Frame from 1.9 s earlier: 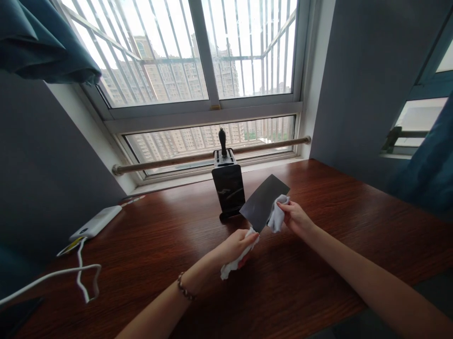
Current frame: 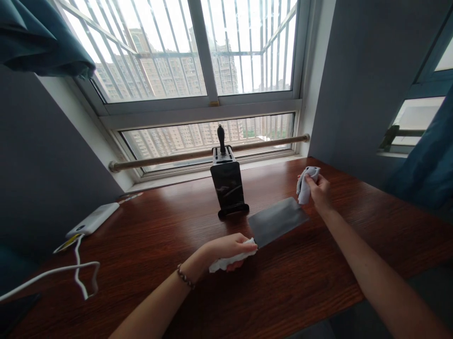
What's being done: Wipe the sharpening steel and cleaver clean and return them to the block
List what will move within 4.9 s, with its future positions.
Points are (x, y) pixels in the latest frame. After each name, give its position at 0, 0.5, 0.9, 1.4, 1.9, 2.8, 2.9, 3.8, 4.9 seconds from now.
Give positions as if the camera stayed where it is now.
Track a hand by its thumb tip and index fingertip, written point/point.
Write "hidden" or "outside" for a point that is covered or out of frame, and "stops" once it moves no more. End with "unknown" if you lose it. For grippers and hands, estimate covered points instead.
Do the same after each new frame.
cleaver with white-wrapped handle: (265, 230) (264, 223) (274, 229) (268, 234) (265, 231) (258, 222) (256, 218) (258, 216) (250, 207)
grey and black cloth: (306, 185) (251, 231) (250, 225) (261, 215) (271, 204) (264, 213) (261, 222) (259, 228) (264, 219)
left hand: (259, 247)/(247, 258) (256, 245)/(249, 255) (258, 252)/(255, 253) (261, 254)/(250, 261) (260, 248)/(248, 259) (258, 235)/(250, 250) (256, 231)/(248, 248) (254, 232)/(248, 245) (237, 221)/(236, 245)
right hand: (304, 176)/(302, 176) (253, 235)/(246, 231) (252, 228)/(251, 225) (258, 216)/(260, 214) (270, 206)/(274, 207) (264, 215)/(264, 214) (259, 224)/(257, 222) (260, 226)/(256, 227) (267, 212)/(264, 209)

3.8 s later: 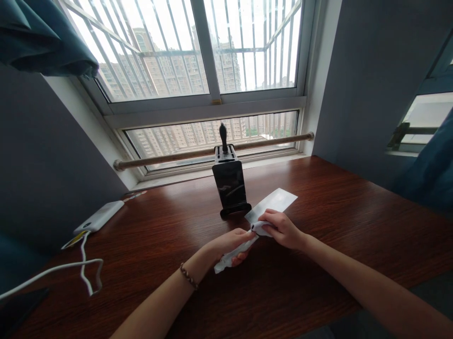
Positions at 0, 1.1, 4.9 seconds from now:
cleaver with white-wrapped handle: (260, 216) (253, 207) (181, 131)
grey and black cloth: (262, 228) (267, 219) (306, 215)
left hand: (256, 232)/(250, 245) (240, 221)/(238, 245) (164, 132)/(151, 142)
right hand: (263, 226)/(258, 227) (270, 212)/(267, 209) (315, 206)/(315, 200)

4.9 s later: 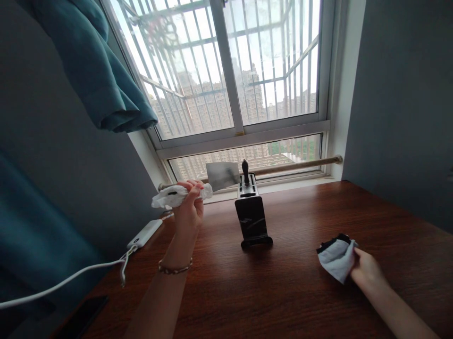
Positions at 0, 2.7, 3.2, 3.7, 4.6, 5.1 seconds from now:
cleaver with white-wrapped handle: (212, 180) hidden hidden (241, 174) stops
grey and black cloth: (338, 258) (343, 253) (343, 252) (317, 265) (299, 276) (331, 252)
right hand: (349, 248)/(348, 242) (355, 247)/(357, 242) (352, 245)/(353, 240) (321, 247)/(318, 246) (316, 272)/(308, 269) (358, 249)/(352, 244)

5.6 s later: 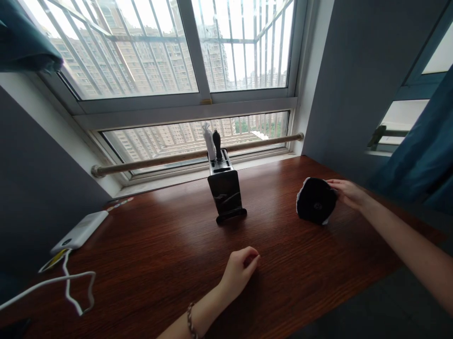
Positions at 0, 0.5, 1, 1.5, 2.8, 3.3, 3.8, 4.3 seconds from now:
cleaver with white-wrapped handle: (211, 148) (211, 148) (211, 148) (211, 148) (291, 132) stops
grey and black cloth: (316, 201) (329, 226) stops
black knife block: (225, 189) (225, 189) (225, 189) (227, 186) (296, 169) stops
left hand: (260, 256)/(261, 263) (260, 257)/(260, 264) (247, 240)/(245, 231) (225, 227)/(217, 207) unknown
right hand: (324, 187)/(321, 187) (368, 233)/(358, 229) (314, 230)/(306, 216) (225, 204)/(246, 181) (292, 177)/(314, 164) (299, 210)/(310, 202) (285, 204)/(285, 198) (289, 198)/(288, 196)

